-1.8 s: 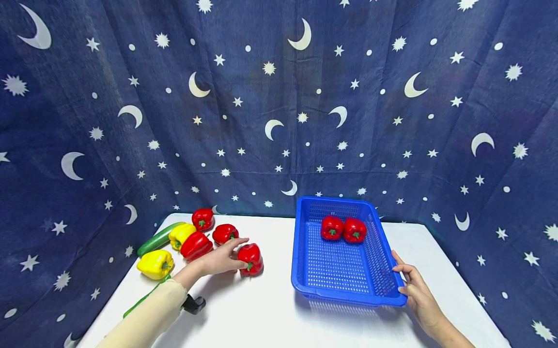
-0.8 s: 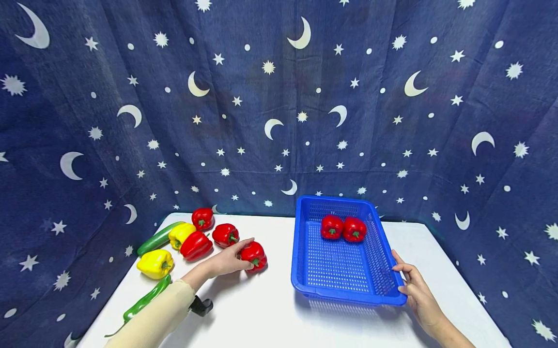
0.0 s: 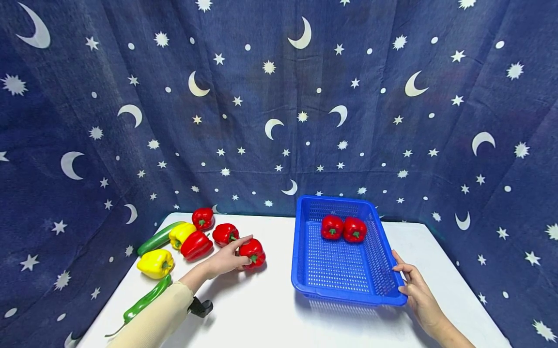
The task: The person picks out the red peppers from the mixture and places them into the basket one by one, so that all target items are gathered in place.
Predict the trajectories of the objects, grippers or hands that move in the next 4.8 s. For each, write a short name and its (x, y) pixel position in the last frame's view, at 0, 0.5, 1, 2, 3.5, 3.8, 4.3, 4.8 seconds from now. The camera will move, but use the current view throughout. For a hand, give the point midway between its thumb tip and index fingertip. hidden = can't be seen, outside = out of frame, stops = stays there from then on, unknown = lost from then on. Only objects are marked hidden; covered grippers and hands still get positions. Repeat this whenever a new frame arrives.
red bell pepper: (252, 253) (251, 243) (252, 234) (283, 221) (353, 224) (361, 227) (365, 231) (361, 245)
left hand: (252, 250) (251, 240) (252, 232) (284, 219) (356, 222) (364, 225) (368, 230) (364, 244)

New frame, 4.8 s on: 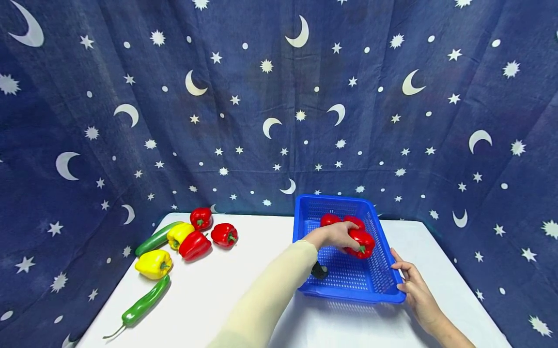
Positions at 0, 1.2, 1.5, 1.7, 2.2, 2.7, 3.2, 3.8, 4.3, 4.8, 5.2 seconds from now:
left hand: (362, 243) (359, 250) (359, 250) (360, 250) (360, 248) (358, 250) (358, 249) (353, 241) (353, 229) (330, 217) (308, 214)

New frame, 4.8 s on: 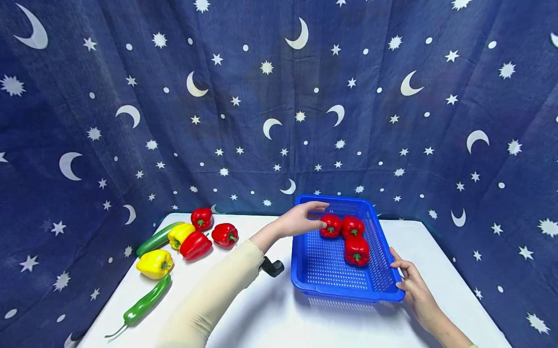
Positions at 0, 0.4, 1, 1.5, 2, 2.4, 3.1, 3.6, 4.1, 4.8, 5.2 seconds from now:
red bell pepper: (225, 235) (225, 235) (225, 235) (225, 235) (225, 235) (225, 235) (226, 234) (238, 238) stops
left hand: (330, 216) (308, 214) (283, 212) (258, 215) (240, 218) (231, 220) (227, 231) (239, 234) stops

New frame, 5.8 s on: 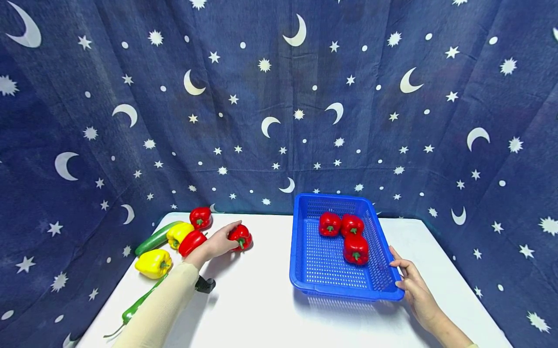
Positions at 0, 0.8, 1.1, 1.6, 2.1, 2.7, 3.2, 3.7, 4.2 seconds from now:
red bell pepper: (239, 237) (239, 229) (244, 226) (261, 224) (283, 222) (307, 226) (320, 228) (327, 233) (332, 240)
left hand: (240, 234) (241, 226) (246, 221) (262, 220) (285, 219) (311, 223) (321, 224) (331, 231) (337, 239)

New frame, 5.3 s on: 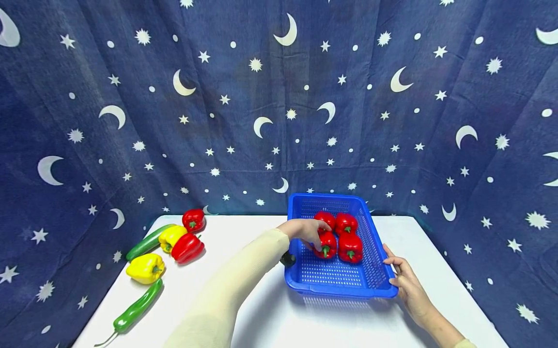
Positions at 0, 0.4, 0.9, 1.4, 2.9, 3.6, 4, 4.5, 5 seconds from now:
left hand: (328, 244) (328, 246) (326, 242) (325, 240) (296, 211) (254, 212) (224, 205) (200, 219) (191, 240)

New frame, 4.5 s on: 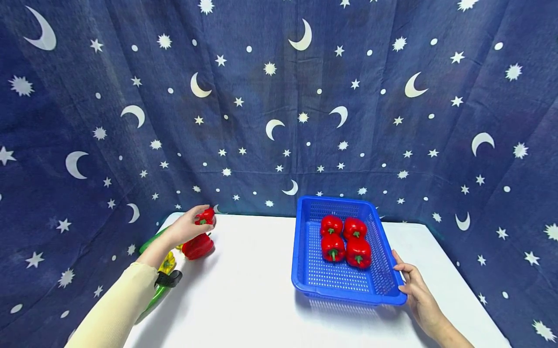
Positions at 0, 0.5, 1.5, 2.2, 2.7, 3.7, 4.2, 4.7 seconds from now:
red bell pepper: (198, 246) (199, 246) (209, 246) (213, 248) (213, 248) (216, 249) stops
left hand: (211, 217) (202, 237) (213, 240) (215, 244) stops

